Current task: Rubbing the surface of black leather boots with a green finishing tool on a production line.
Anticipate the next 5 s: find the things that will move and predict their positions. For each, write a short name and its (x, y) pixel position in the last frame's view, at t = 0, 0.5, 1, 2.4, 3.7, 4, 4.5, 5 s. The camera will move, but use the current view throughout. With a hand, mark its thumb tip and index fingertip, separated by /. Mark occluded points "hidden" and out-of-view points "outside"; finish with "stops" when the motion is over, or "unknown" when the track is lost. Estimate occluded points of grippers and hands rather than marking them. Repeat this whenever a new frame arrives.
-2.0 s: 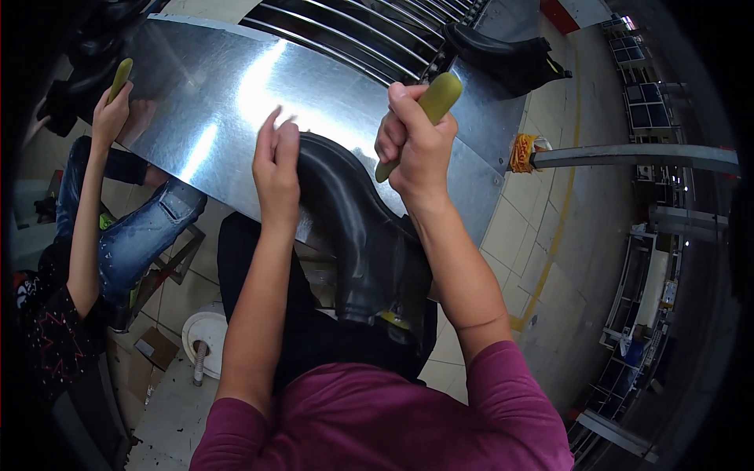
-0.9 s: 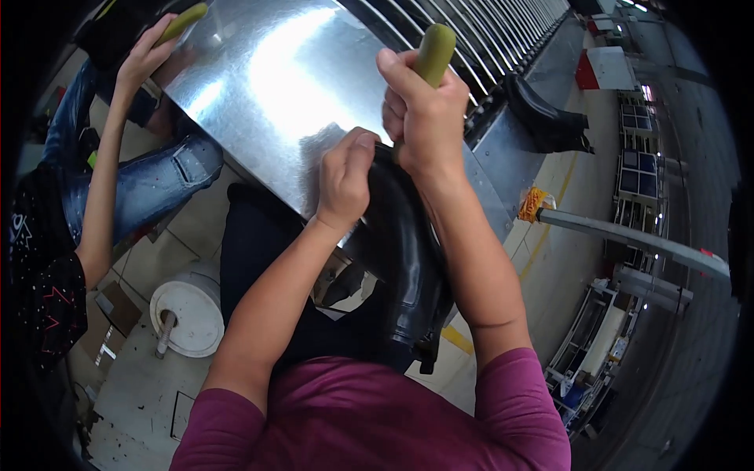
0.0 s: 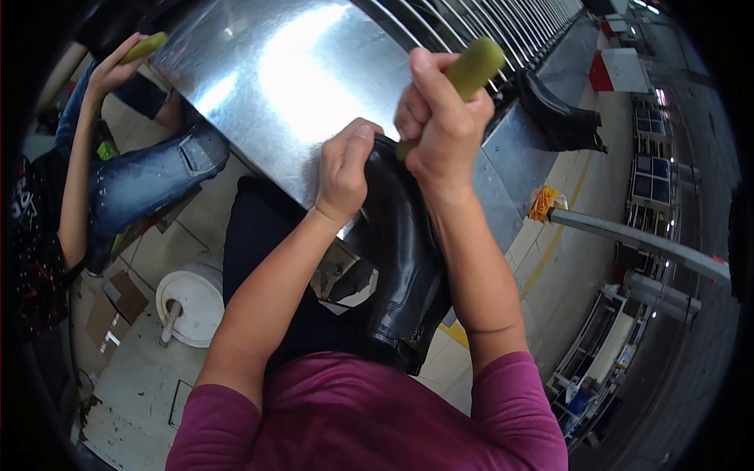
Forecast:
green finishing tool: (455, 89) (496, 174) (492, 146) (519, 168) (442, 80) (418, 73) (514, 273) (489, 266)
black leather boot: (406, 250) (404, 248) (401, 247) (405, 245) (411, 240) (405, 256) (402, 241) (442, 203)
left hand: (363, 129)/(382, 142) (353, 127)/(375, 140) (352, 129)/(374, 142) (358, 126)/(376, 135) (362, 126)/(378, 138) (360, 130)/(375, 143) (364, 112)/(378, 117) (386, 147)/(382, 128)
right hand: (423, 55)/(424, 68) (507, 133)/(483, 132) (508, 105)/(487, 108) (533, 139)/(511, 121) (421, 45)/(418, 68) (403, 40)/(403, 63) (512, 252)/(504, 241) (485, 254)/(489, 226)

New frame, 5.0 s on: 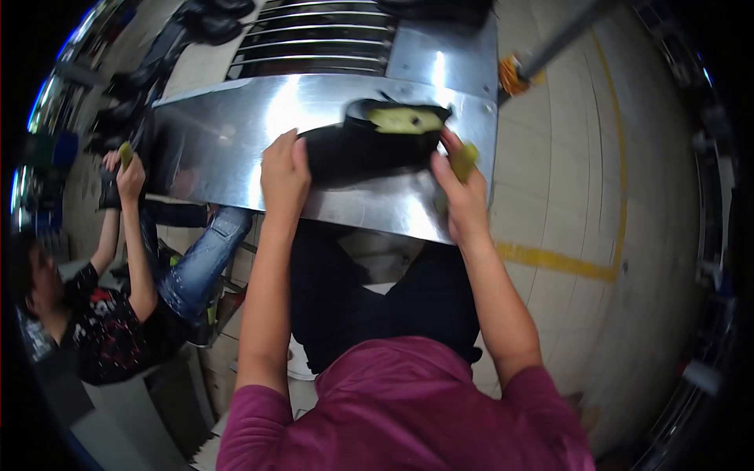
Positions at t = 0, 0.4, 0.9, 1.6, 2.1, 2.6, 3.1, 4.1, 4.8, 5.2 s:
green finishing tool: (463, 165) (368, 112) (456, 144) (461, 146) (458, 139) (458, 140) (454, 141) (455, 129) (467, 120) (465, 127)
black leather boot: (371, 144) (333, 164) (318, 164) (322, 165) (328, 164) (347, 165) (367, 164) (353, 205) outside outside
left hand: (303, 141)/(297, 131) (340, 203)/(309, 178) (308, 161)/(310, 152) (314, 164)/(317, 154) (320, 160)/(323, 151) (356, 152)/(321, 131) (334, 133)/(320, 108) (331, 240)/(300, 210) outside outside
right hand: (436, 156)/(440, 130) (346, 105)/(346, 96) (444, 121)/(437, 118) (447, 122)/(444, 118) (446, 111)/(445, 116) (447, 113)/(443, 116) (441, 118)/(439, 118) (448, 117)/(445, 112) (461, 105)/(457, 106) (457, 115)/(454, 110)

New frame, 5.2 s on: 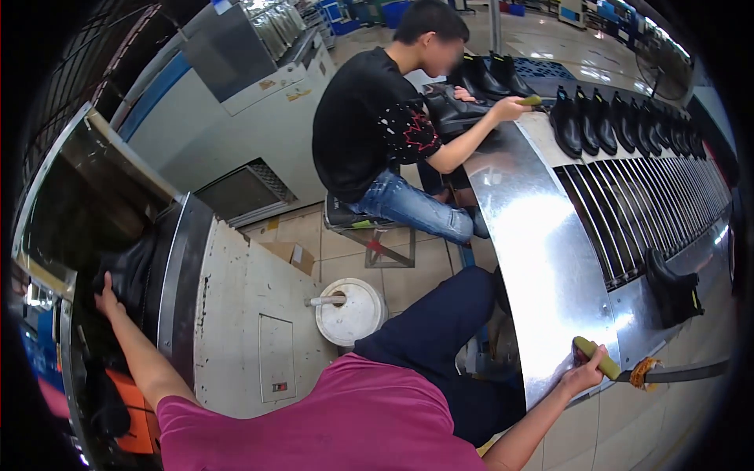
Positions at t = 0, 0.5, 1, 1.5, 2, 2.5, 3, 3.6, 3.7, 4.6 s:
green finishing tool: (596, 358) (590, 360) (588, 366) (681, 340) (679, 335) (663, 328) (520, 388) (515, 423) (521, 426) (579, 358)
black leather boot: (673, 290) (673, 290) (673, 290) (673, 290) (667, 288) (654, 298) (569, 327) (549, 333) (550, 333) (482, 311)
left hand: (108, 270)/(99, 279) (239, 201)/(207, 195) (564, 302)/(572, 278) (565, 304)/(572, 280) unknown
right hand: (602, 347)/(603, 344) (598, 351)/(598, 347) (599, 351)/(598, 346) (684, 324)/(689, 330) (678, 317)/(682, 321) (656, 315)/(665, 324) (531, 376)/(558, 362) (517, 399)/(533, 397) (520, 404)/(535, 402) (589, 341)/(581, 332)

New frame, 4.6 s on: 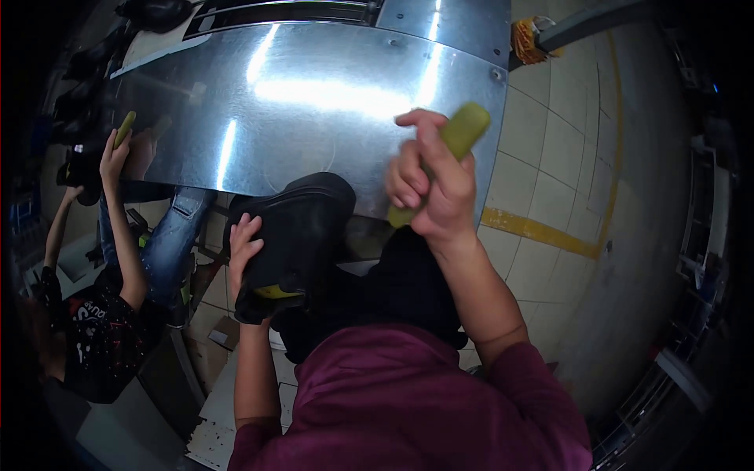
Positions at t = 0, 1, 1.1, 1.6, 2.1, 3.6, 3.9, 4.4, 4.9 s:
green finishing tool: (439, 161) (305, 108) (379, 110) (376, 130) (326, 108) (357, 68) (358, 86) (368, 142) (343, 71)
black leather boot: (292, 241) (298, 250) (298, 248) (295, 253) (278, 237) (294, 198) (293, 199) (285, 203) (277, 200)
left hand: (288, 265)/(261, 242) (275, 266)/(274, 244) (276, 267)/(273, 243) (294, 266)/(265, 244) (288, 254)/(255, 231) (280, 184)/(269, 160) (277, 192)/(267, 172) (270, 195)/(268, 186) (283, 208)/(274, 185)
right hand: (423, 127)/(398, 126) (265, 106)/(275, 127) (345, 74)/(340, 106) (316, 135)/(324, 150) (293, 109)/(303, 129) (312, 44)/(319, 86) (317, 56)/(316, 105) (343, 108)/(331, 145) (305, 60)/(321, 47)

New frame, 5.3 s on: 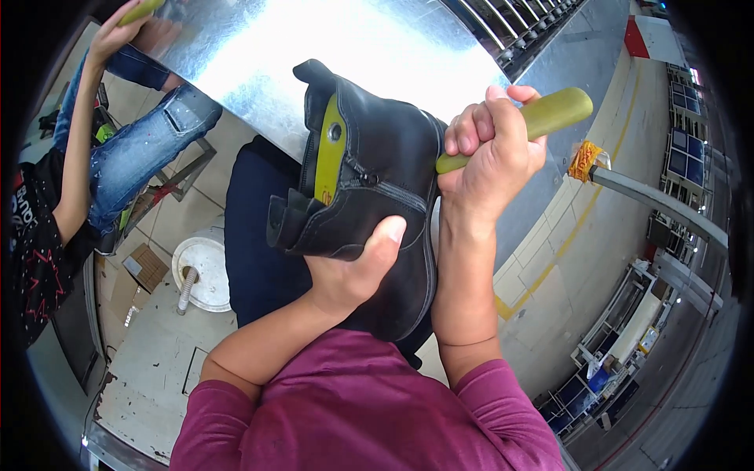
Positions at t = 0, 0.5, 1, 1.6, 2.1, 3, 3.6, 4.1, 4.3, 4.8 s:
green finishing tool: (518, 128) (525, 87) (544, 130) (529, 113) (533, 112) (514, 262) (510, 279) (518, 240) (529, 205) (564, 243)
black leather boot: (375, 188) (386, 193) (382, 199) (384, 198) (387, 200) (394, 212) (467, 209) (412, 160) (417, 169) (372, 152)
left hand: (397, 227)/(397, 193) (419, 247)/(426, 216) (399, 225)/(395, 209) (397, 221)/(393, 206) (395, 218)/(389, 198) (395, 209)/(395, 184) (500, 195)/(444, 96) (409, 39)/(441, 46) (409, 43)/(446, 52) (271, 169)/(260, 107)
right hand: (503, 92)/(516, 92) (491, 62)/(504, 62) (559, 83)/(556, 74) (528, 70)/(538, 67) (552, 75)/(516, 65) (521, 233)/(485, 258) (533, 263)/(523, 242) (533, 220)/(520, 218) (540, 189)/(528, 188) (587, 225)/(569, 222)

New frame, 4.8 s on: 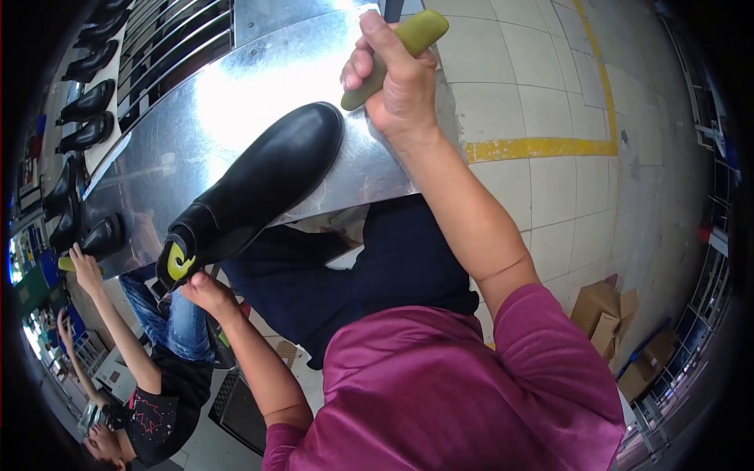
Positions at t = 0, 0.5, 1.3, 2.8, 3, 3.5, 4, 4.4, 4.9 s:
green finishing tool: (395, 59) (363, 39) (396, 78) (305, 66) (308, 66) (315, 88) (309, 111) (306, 132) (303, 115)
black leather boot: (253, 191) (261, 202) (302, 224) outside outside hidden hidden hidden hidden
black leather boot: (88, 133) (88, 133) (88, 133) (88, 133) (88, 133) (88, 133) (88, 133) (94, 160) (84, 173)
left hand: (189, 276)/(184, 246) (238, 266)/(205, 246) (321, 287)/(272, 269) outside outside outside (97, 264)/(87, 260) (95, 144)/(87, 168) (75, 165)/(80, 176)
right hand: (367, 18)/(365, 42) (328, 7)/(332, 38) (385, 38)/(378, 71) (306, 61)/(291, 56) (306, 61)/(291, 55) (292, 98)/(291, 88) (293, 112)/(286, 90) (287, 128)/(288, 98) (272, 132)/(277, 100)

